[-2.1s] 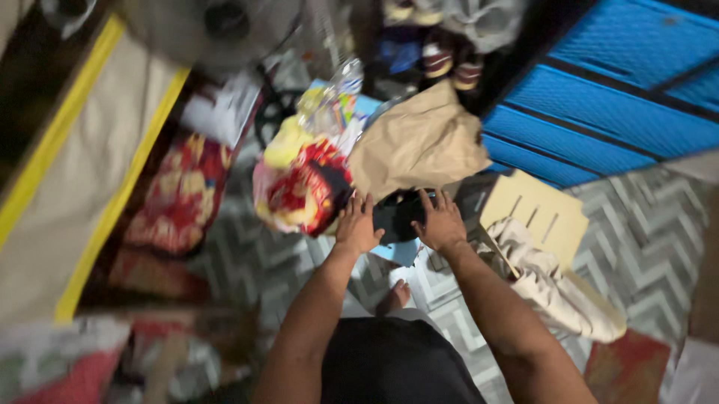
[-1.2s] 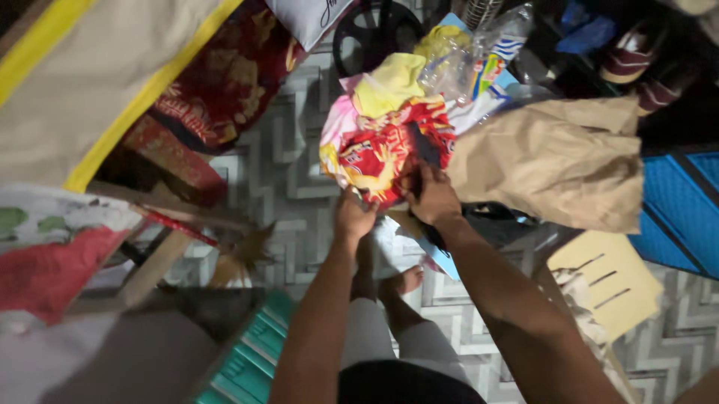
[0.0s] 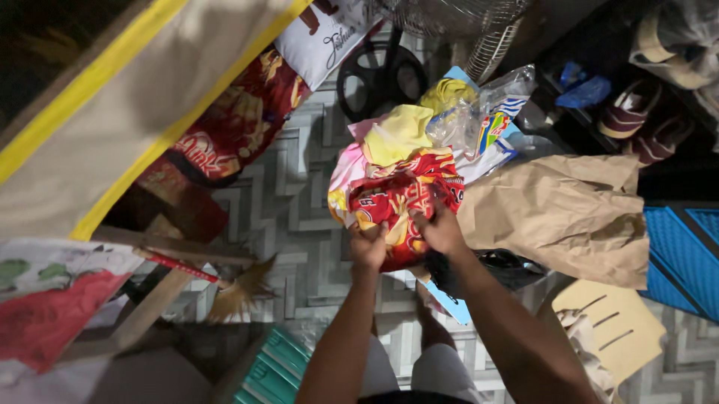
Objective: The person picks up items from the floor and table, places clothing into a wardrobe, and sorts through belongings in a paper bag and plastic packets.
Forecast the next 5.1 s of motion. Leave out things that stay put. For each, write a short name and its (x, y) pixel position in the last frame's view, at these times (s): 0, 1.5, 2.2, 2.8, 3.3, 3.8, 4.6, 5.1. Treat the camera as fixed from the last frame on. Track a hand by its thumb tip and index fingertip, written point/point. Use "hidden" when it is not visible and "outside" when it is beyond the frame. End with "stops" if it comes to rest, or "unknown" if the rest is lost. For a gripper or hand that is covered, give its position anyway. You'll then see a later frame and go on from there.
red folded garment with lettering and dark trim: (399, 213) outside outside outside outside outside outside outside
left hand: (385, 228)/(360, 223) outside outside outside outside outside outside outside
right hand: (414, 215)/(419, 207) outside outside outside outside outside outside outside

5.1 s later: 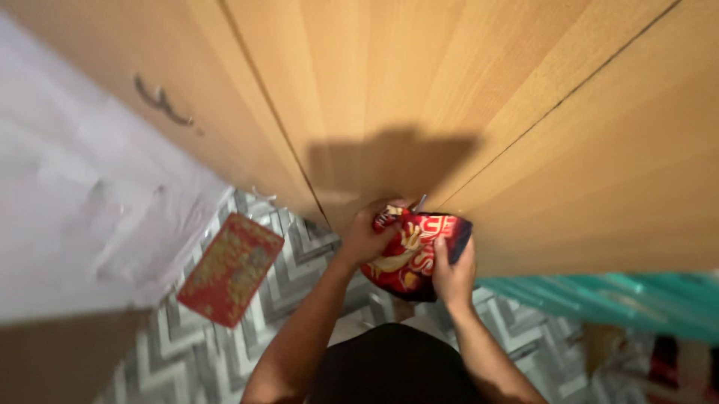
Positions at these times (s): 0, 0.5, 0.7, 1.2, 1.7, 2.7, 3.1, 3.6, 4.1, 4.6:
red folded garment with lettering and dark trim: (416, 254) (403, 252) (397, 267) (385, 314) (386, 336) (400, 354) (422, 377) (440, 393) (421, 384) (397, 365)
wooden wardrobe door with lock: (607, 180) (607, 180) (594, 229) (592, 278) (621, 300) (599, 327) (609, 347) (617, 355) (599, 333) (586, 265)
wooden wardrobe door with round sticker inside: (404, 79) (404, 79) (378, 83) (377, 115) (346, 120) (173, 128) (171, 121) (171, 121) (174, 131) (326, 143)
left hand: (399, 223)/(400, 204) (412, 233)/(420, 210) (405, 244)/(414, 219) (378, 281)/(383, 254) (350, 291)/(354, 278) (214, 259)/(208, 266) (201, 255)/(205, 247) (207, 262)/(210, 252) (236, 281)/(236, 274) (320, 289)/(321, 287)
right hand: (441, 236)/(452, 227) (432, 236)/(442, 224) (425, 251)/(440, 236) (418, 297)/(440, 288) (421, 326)/(449, 311) (446, 354)/(482, 339) (466, 380)/(502, 364) (484, 399)/(520, 382) (461, 386)/(506, 364) (424, 352)/(451, 302)

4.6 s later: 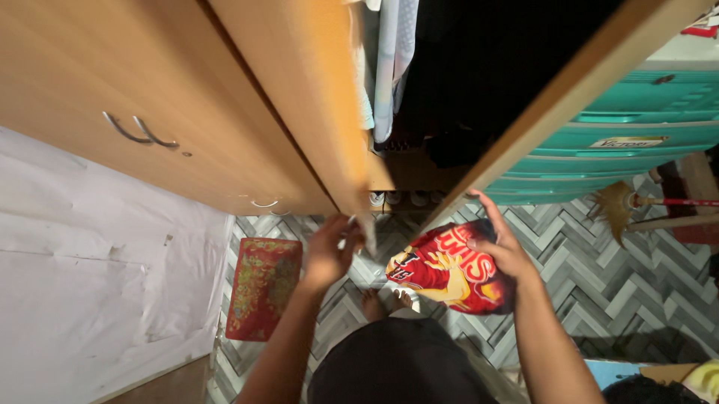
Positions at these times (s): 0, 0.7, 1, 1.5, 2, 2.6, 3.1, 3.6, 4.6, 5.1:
red folded garment with lettering and dark trim: (452, 267) (435, 216) (432, 206) (422, 206) (277, 209) (177, 185) (177, 197) (176, 237) (259, 275) (243, 274)
wooden wardrobe door with lock: (573, 101) (548, 68) (530, 62) (469, 144) stops
wooden wardrobe door with round sticker inside: (309, 95) (335, 55) (328, 59) (320, 114) stops
wooden wardrobe door with keyhole: (180, 95) (180, 95) (180, 95) (180, 95) (180, 95) (180, 95) (176, 67) (175, 92) (314, 145) (322, 167)
plain wooden wardrobe door with metal handle: (79, 123) (79, 123) (79, 123) (79, 123) (79, 123) (79, 123) (77, 97) (53, 129) outside outside
left hand: (358, 232)/(358, 231) (405, 164)/(408, 149) (409, 152)/(405, 128) (401, 155)/(403, 129) (240, 173)/(250, 170) (154, 152)/(131, 132) (169, 158)/(156, 138) (137, 197)/(123, 184) (26, 249)/outside (26, 263)/outside
right hand: (470, 245)/(474, 194) (435, 191)/(444, 140) (433, 182)/(443, 130) (425, 182)/(443, 141) (266, 183)/(268, 170) (161, 156)/(170, 132) (163, 169)/(173, 140) (170, 215)/(181, 182) (267, 259)/(300, 242) (250, 267)/(272, 259)

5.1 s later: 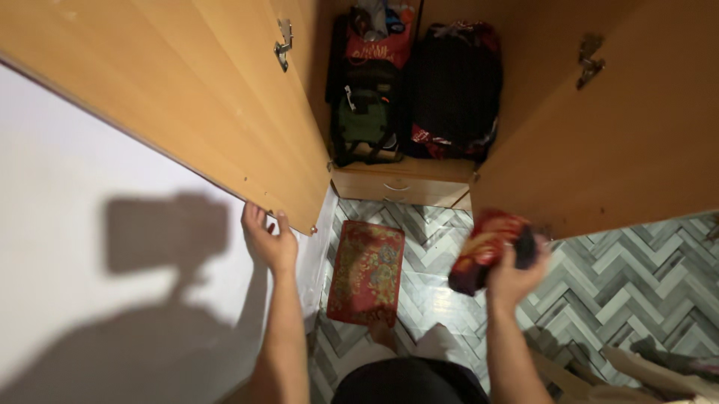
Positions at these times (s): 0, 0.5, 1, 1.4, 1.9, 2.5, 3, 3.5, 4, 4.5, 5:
red folded garment with lettering and dark trim: (490, 249) (417, 182) (455, 76) (456, 59) stops
plain wooden wardrobe door with metal handle: (169, 90) (200, 102) stops
left hand: (282, 214)/(249, 200) (398, 164)/(397, 163) (437, 69)/(430, 54) (453, 63)/(449, 40) (450, 109)/(441, 89) (589, 249)/(590, 247) outside outside outside outside outside
right hand: (507, 242)/(533, 236) (447, 157)/(437, 159) (476, 79)/(506, 59) (473, 71)/(495, 48) (468, 111)/(484, 89) (597, 258)/(605, 242) outside outside outside outside outside

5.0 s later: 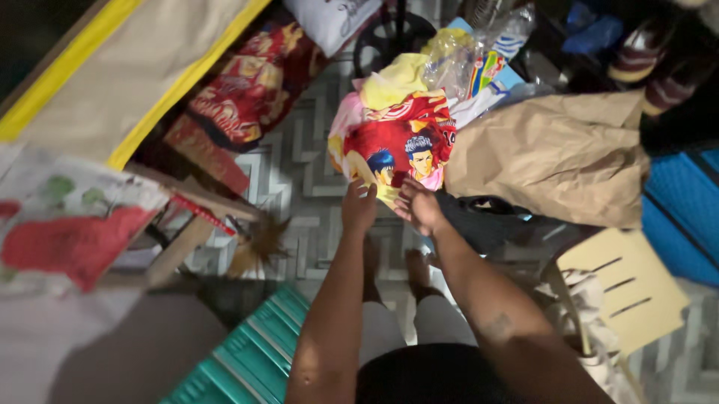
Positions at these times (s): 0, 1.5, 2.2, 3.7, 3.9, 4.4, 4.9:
red garment with anime faces: (399, 148) (413, 173) (625, 342) outside outside outside outside
left hand: (374, 188)/(362, 183) (365, 196)/(374, 182) (585, 300)/(615, 274) outside outside outside outside
right hand: (404, 190)/(402, 181) (463, 179)/(448, 166) outside/(698, 385) outside outside outside outside

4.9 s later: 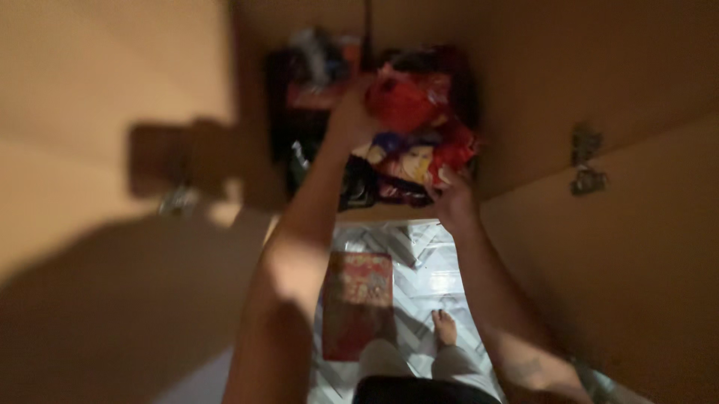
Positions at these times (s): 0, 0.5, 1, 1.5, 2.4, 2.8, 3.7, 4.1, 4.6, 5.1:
red garment with anime faces: (413, 132) (420, 54) (419, 55) (419, 55) hidden hidden hidden hidden hidden hidden
left hand: (395, 122)/(381, 76) (405, 15)/outside (386, 95)/(385, 64) (379, 243)/(380, 222) outside outside outside outside outside outside
right hand: (446, 171)/(449, 159) (430, 125)/(426, 124) (432, 155)/(427, 148) (413, 280)/(408, 260) outside outside outside outside outside outside

